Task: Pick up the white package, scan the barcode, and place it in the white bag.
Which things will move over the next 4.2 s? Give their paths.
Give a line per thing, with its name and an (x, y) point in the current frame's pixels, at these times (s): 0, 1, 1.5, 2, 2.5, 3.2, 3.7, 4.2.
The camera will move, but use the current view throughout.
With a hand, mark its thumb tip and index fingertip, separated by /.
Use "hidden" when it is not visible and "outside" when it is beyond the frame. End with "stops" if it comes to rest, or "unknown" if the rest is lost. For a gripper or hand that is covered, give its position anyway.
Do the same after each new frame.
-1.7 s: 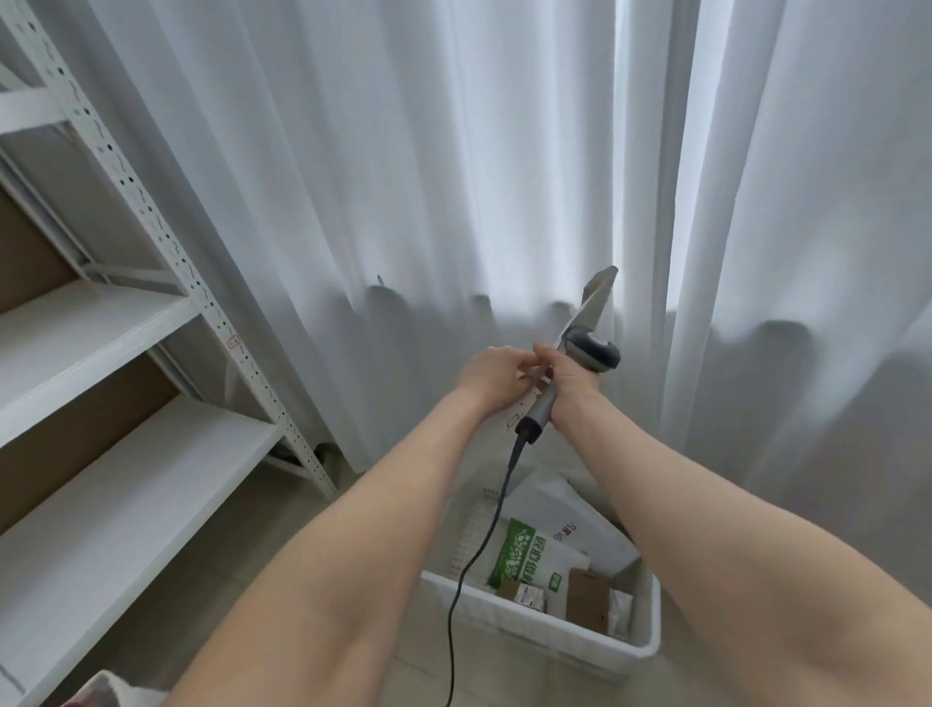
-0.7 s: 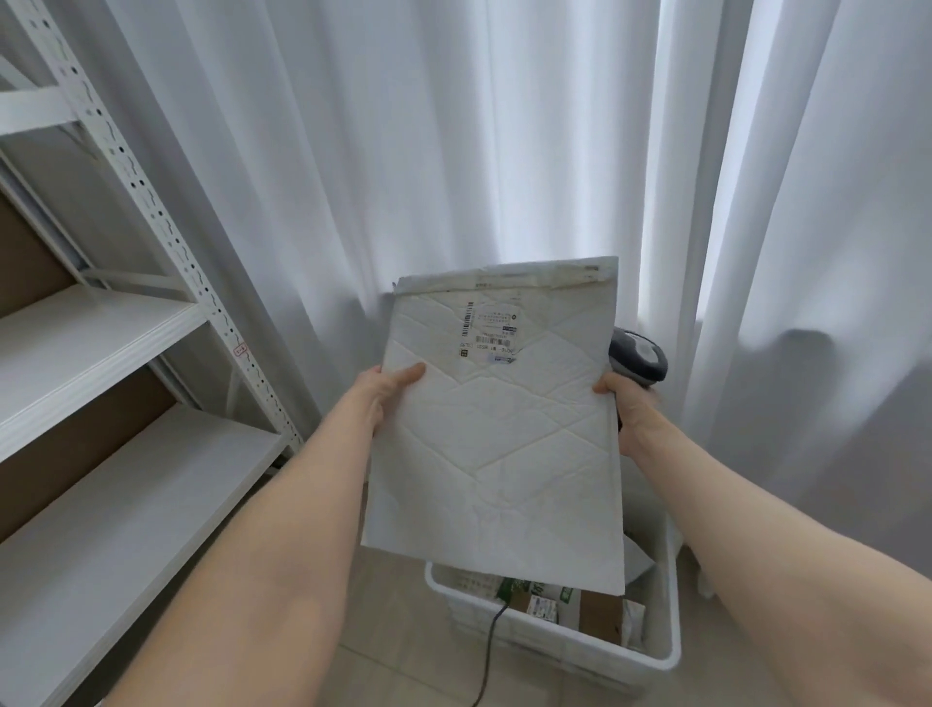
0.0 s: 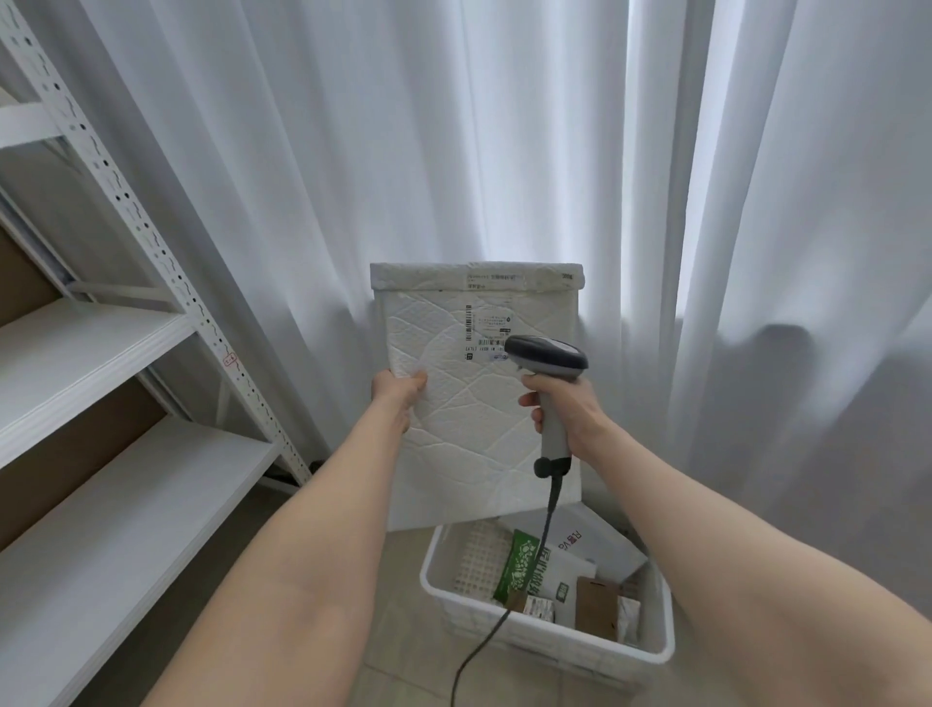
gray corded barcode scanner: (549, 372) (553, 373) (548, 373) (539, 371) (523, 378) (392, 543) outside outside
white quilted padded envelope: (478, 394) (477, 407) (475, 407) (471, 408) (458, 414) (235, 565) outside outside
left hand: (427, 376)/(413, 372) (424, 381)/(409, 380) (423, 381)/(407, 381) (421, 382)/(404, 384) (406, 390)/(392, 389) (151, 553)/(140, 542) outside outside
right hand: (523, 386)/(523, 383) (531, 393)/(530, 392) (527, 393)/(525, 392) (518, 393)/(518, 390) (501, 398)/(501, 396) (356, 565)/(365, 568) outside outside

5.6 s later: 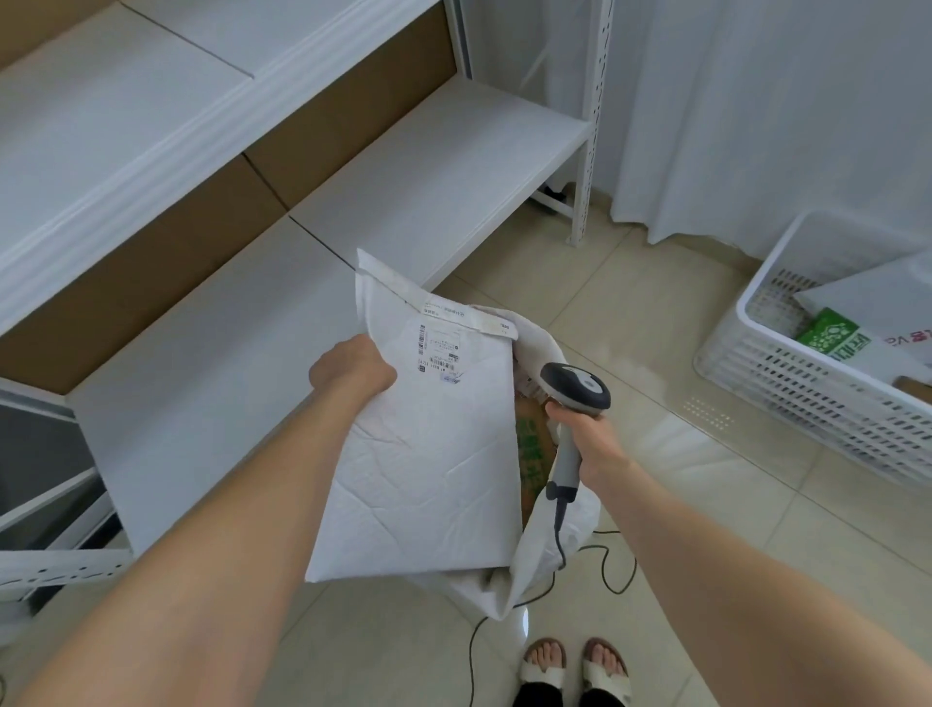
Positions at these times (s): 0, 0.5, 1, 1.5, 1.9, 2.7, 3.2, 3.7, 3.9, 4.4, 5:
gray corded barcode scanner: (572, 402) (563, 408) (577, 394) (569, 403) (557, 399) (566, 412) (569, 437) (587, 445) (578, 439) (571, 447) (568, 447)
white quilted padded envelope: (425, 445) (450, 448) (448, 446) (459, 456) (478, 449) (491, 429) (490, 438) (462, 422) (457, 417) (473, 434) (481, 440)
left hand: (372, 374)/(369, 370) (419, 377)/(386, 343) (411, 375)/(406, 340) (443, 423)/(432, 410) (461, 388)/(461, 385) (498, 429)/(460, 367) (477, 434)/(469, 358) (489, 554)/(534, 474) (500, 510)/(515, 500) (538, 526)/(539, 525) (484, 490)/(455, 418)
right hand: (544, 407)/(560, 407) (534, 416)/(544, 411) (546, 398)/(554, 393) (542, 412)/(550, 408) (530, 406)/(540, 405) (539, 423)/(554, 419) (540, 452)/(544, 442) (556, 461)/(561, 452) (548, 457)/(554, 447) (542, 463)/(546, 457) (541, 464)/(548, 457)

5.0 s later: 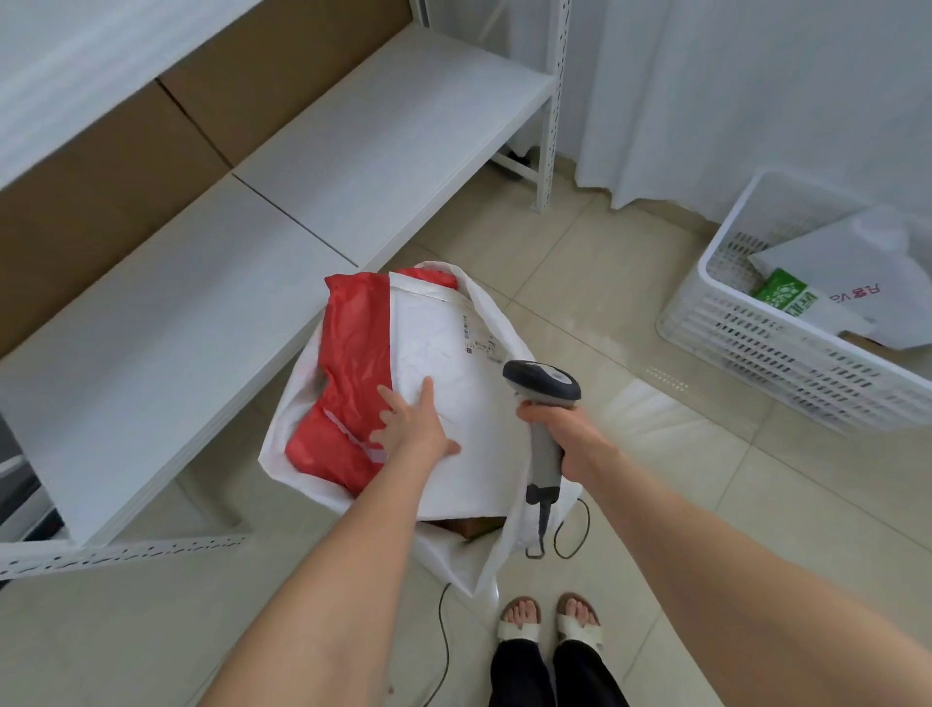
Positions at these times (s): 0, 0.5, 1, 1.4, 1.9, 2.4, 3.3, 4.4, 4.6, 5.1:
gray corded barcode scanner: (542, 398) (560, 379) (706, 303) outside outside outside outside outside outside outside
white quilted padded envelope: (451, 396) (464, 395) (519, 370) (519, 370) (519, 370) hidden hidden hidden hidden hidden
white bubble mailer with red logo: (850, 278) (850, 278) (850, 278) (850, 278) (850, 278) (850, 278) (839, 284) outside outside outside
left hand: (456, 449)/(424, 377) (430, 409)/(420, 365) (540, 281)/(528, 258) (917, 178)/(878, 150) outside outside (889, 270)/(891, 254) outside outside outside
right hand: (515, 416)/(521, 409) (529, 400)/(538, 390) (657, 330)/(670, 323) outside outside outside outside outside outside outside

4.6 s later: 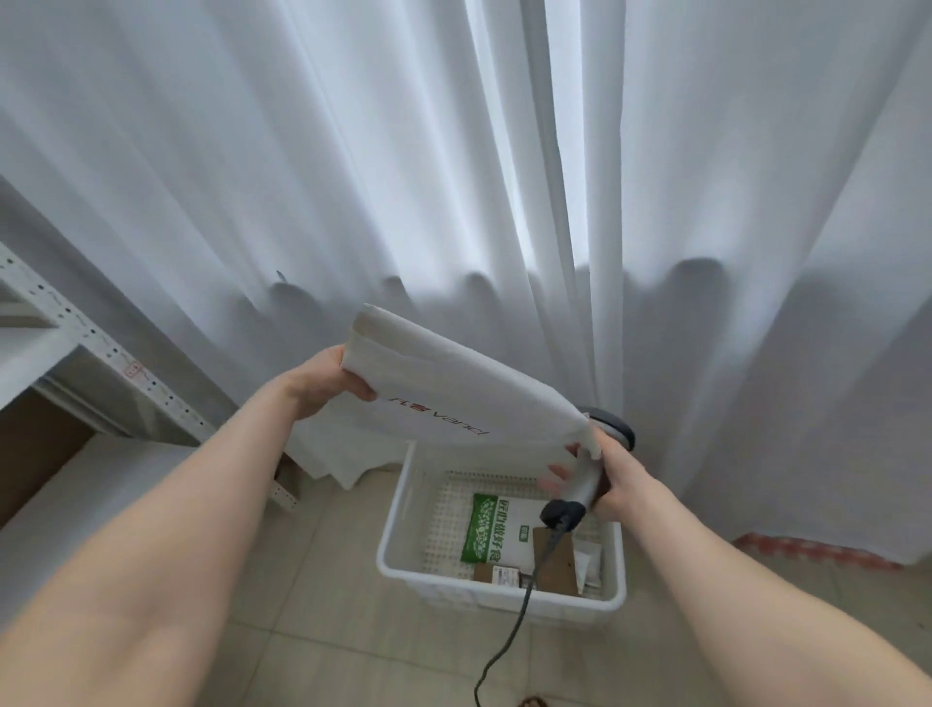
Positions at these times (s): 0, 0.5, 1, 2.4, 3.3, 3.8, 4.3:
gray corded barcode scanner: (604, 442) (518, 428) (485, 417) (443, 436) (442, 440) (420, 432) (400, 429)
white bubble mailer with red logo: (466, 391) (390, 424) (350, 421) (357, 396) (342, 384) (330, 383) (320, 386)
left hand: (373, 402)/(396, 373) (297, 373)/(312, 343) (278, 362)/(265, 363) (321, 407)/(304, 403) (296, 394)/(270, 409) (286, 398)/(265, 411) (274, 400)/(250, 415)
right hand: (571, 415)/(555, 444) (475, 445)/(476, 453) (445, 458)/(447, 452) (411, 467)/(423, 458) (412, 453)/(417, 461) (400, 456)/(400, 460) (383, 451)/(384, 458)

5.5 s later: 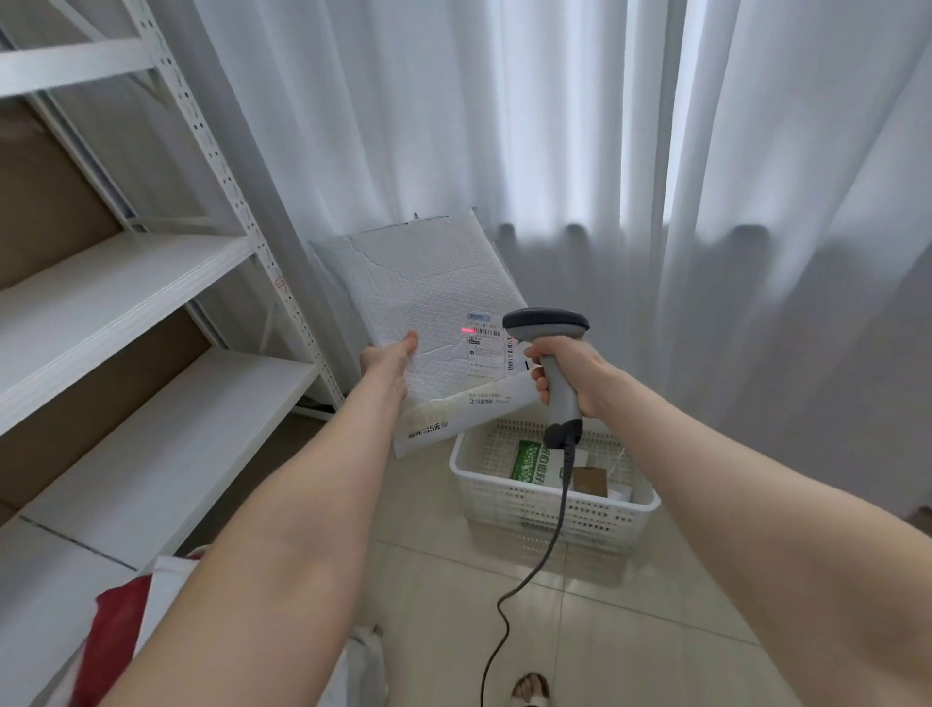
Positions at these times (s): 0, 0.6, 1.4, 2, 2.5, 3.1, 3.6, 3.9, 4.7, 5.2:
gray corded barcode scanner: (549, 341) (338, 433) (96, 641) (126, 683) outside outside outside outside (136, 573) (129, 626)
white quilted padded envelope: (172, 598) (172, 598) outside (104, 674) outside stops
white bubble mailer with red logo: (437, 328) (214, 440) outside outside outside outside outside outside outside outside
large white woven bag: (277, 656) (277, 656) (277, 656) (277, 656) outside outside outside outside outside outside
left hand: (418, 329)/(383, 347) (180, 443)/(157, 462) outside outside outside outside outside outside (93, 657)/(87, 620) (60, 689)/(80, 663)
right hand: (526, 359)/(532, 362) (305, 457)/(312, 454) (45, 672)/(86, 665) outside outside outside outside outside (123, 598)/(136, 592) (101, 656)/(142, 632)

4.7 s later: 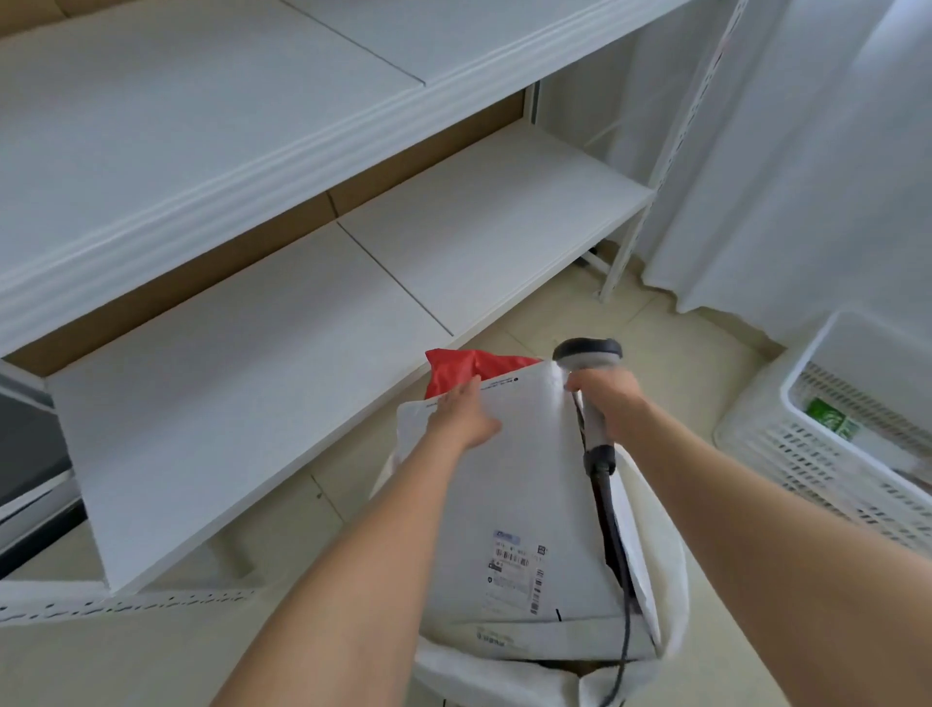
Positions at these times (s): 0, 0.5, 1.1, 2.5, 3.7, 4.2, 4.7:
gray corded barcode scanner: (590, 367) (523, 409) (518, 418) (531, 440) (703, 564) (693, 630) (641, 595)
white bubble mailer with red logo: (517, 510) (502, 528) (495, 529) (513, 546) (506, 533) stops
large white woven bag: (536, 568) (536, 568) (530, 555) (530, 556) (526, 572) (526, 586) (523, 643)
left hand: (495, 424)/(477, 377) (433, 426)/(440, 409) (372, 428)/(384, 426) (435, 453)/(426, 423) (424, 661)/(399, 665) (470, 649)/(438, 669) (398, 684)/(388, 673)
right hand: (569, 389)/(579, 388) (507, 429)/(521, 419) (515, 449)/(523, 426) (524, 468)/(537, 458) (680, 581)/(687, 581) (678, 652)/(686, 646) (626, 619)/(640, 620)

